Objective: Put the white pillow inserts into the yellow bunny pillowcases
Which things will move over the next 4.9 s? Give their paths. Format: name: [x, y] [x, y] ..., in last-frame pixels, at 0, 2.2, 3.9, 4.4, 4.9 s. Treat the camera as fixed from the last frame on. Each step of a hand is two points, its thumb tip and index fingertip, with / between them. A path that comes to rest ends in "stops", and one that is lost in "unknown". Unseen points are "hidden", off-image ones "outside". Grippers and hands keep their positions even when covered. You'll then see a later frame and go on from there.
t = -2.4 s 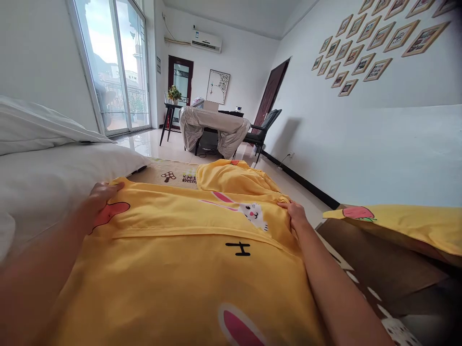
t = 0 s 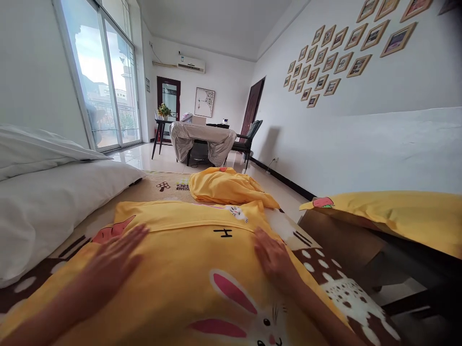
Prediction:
pillow in yellow bunny pillowcase: [180, 274] hidden [185, 249] [185, 253] [185, 266]

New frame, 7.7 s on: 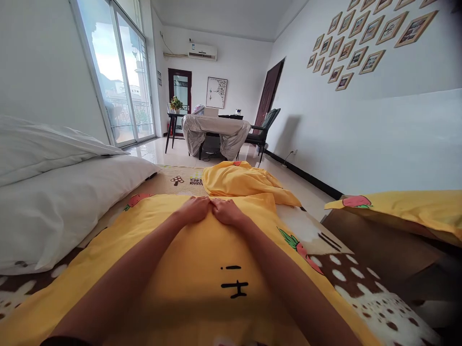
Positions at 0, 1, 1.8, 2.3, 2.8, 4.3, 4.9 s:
pillow in yellow bunny pillowcase: [199, 267] [202, 258] [201, 262] [200, 261] [200, 262] [200, 252] [193, 255]
right hand: [212, 205]/[209, 201] [273, 218]/[270, 214] [230, 221]/[232, 210] [234, 225]/[232, 211] [247, 231]/[245, 216] [248, 225]/[246, 212] [268, 237]/[268, 224]

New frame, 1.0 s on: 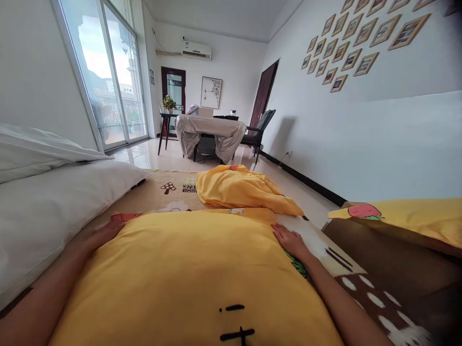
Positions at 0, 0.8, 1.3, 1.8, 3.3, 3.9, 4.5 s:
pillow in yellow bunny pillowcase: [195, 284] [191, 306] [190, 305] [191, 302] [191, 286] [180, 298] [181, 313]
right hand: [276, 233]/[272, 227] [228, 248]/[229, 231] [233, 254]/[230, 233] [248, 259]/[245, 237] [249, 251]/[246, 232] [275, 270]/[273, 248] [262, 341]/[259, 294]

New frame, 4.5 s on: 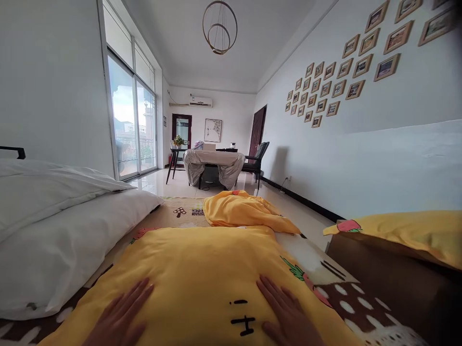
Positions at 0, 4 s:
pillow in yellow bunny pillowcase: [202, 293] [207, 247]
left hand: [144, 320]/[153, 287] [165, 242]/[173, 233]
right hand: [263, 320]/[257, 281] [263, 236]/[259, 228]

